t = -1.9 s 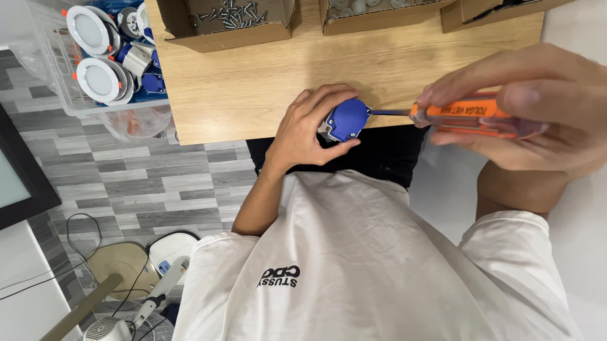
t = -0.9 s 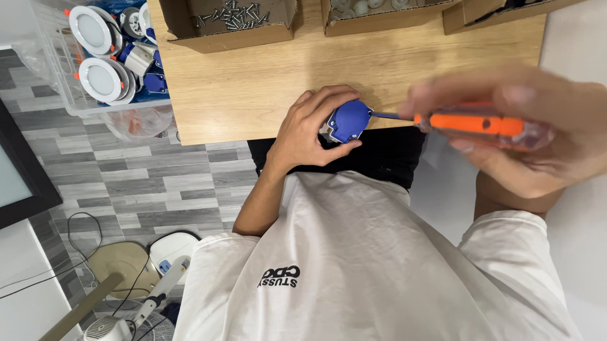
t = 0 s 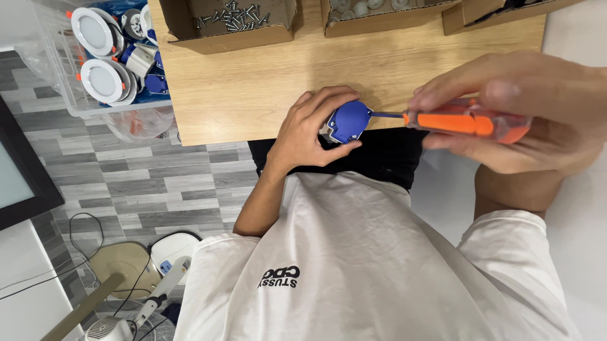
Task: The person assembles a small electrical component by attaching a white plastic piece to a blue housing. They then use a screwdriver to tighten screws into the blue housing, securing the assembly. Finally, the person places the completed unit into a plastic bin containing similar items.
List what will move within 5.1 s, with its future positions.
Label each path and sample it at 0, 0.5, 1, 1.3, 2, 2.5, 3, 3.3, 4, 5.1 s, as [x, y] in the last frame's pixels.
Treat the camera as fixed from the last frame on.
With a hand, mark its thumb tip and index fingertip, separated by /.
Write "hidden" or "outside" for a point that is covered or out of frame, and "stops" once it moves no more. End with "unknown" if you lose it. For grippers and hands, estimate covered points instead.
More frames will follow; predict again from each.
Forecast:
orange-handled screwdriver: [431, 119] [432, 121] [430, 121] [426, 116] [427, 118] [423, 116] [424, 115] [421, 111] [422, 118] [412, 102]
right hand: [440, 142]/[487, 84] [447, 133]/[485, 104] [448, 139]/[486, 112] [429, 137]/[473, 92] [412, 141]/[457, 103] [441, 131]/[458, 101] [441, 131]/[434, 88] [419, 127]/[447, 109] [402, 132]/[437, 107] [397, 108]/[413, 73]

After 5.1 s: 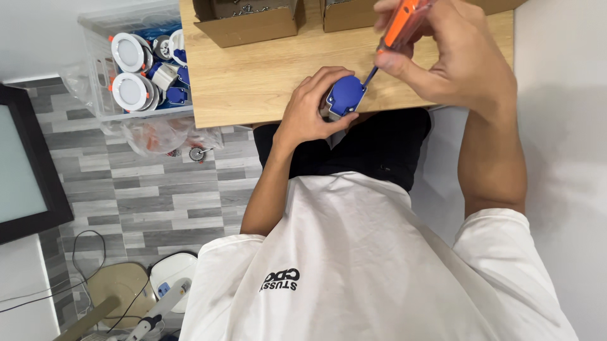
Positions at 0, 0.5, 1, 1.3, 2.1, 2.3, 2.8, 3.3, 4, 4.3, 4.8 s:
blue and white electrical socket: [344, 97] [342, 96] [338, 83] [340, 80] [341, 74] [342, 73] [344, 66] [342, 72] stops
orange-handled screwdriver: [388, 43] [453, 21] [411, 54] [411, 54] [413, 55] [410, 59] stops
left hand: [359, 116]/[353, 74] [356, 116]/[350, 73] [328, 99]/[327, 58] [351, 98]/[339, 59] [347, 96]/[335, 55] [339, 100]/[339, 52] [344, 99]/[326, 42] [344, 99]/[335, 55] [341, 98]/[334, 58] [349, 103]/[334, 45] [344, 97]/[336, 53]
right hand: [378, 54]/[388, 24] [458, 39]/[461, 18] [389, 55]/[391, 37] [379, 57]/[385, 38] [379, 60]/[384, 42] [370, 71]/[375, 45] [343, 90]/[354, 49] [349, 97]/[351, 43] [351, 100]/[356, 42] [347, 98]/[352, 53] [347, 94]/[350, 50]

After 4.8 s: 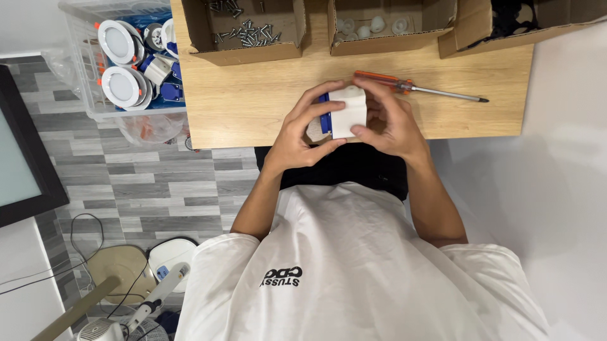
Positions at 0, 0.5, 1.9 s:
blue and white electrical socket: [343, 113] [343, 113] [109, 79]
left hand: [348, 140]/[343, 98] [343, 130]/[338, 90] [109, 92]/[102, 84]
right hand: [352, 129]/[358, 82] [347, 138]/[355, 86] [341, 130]/[341, 90]

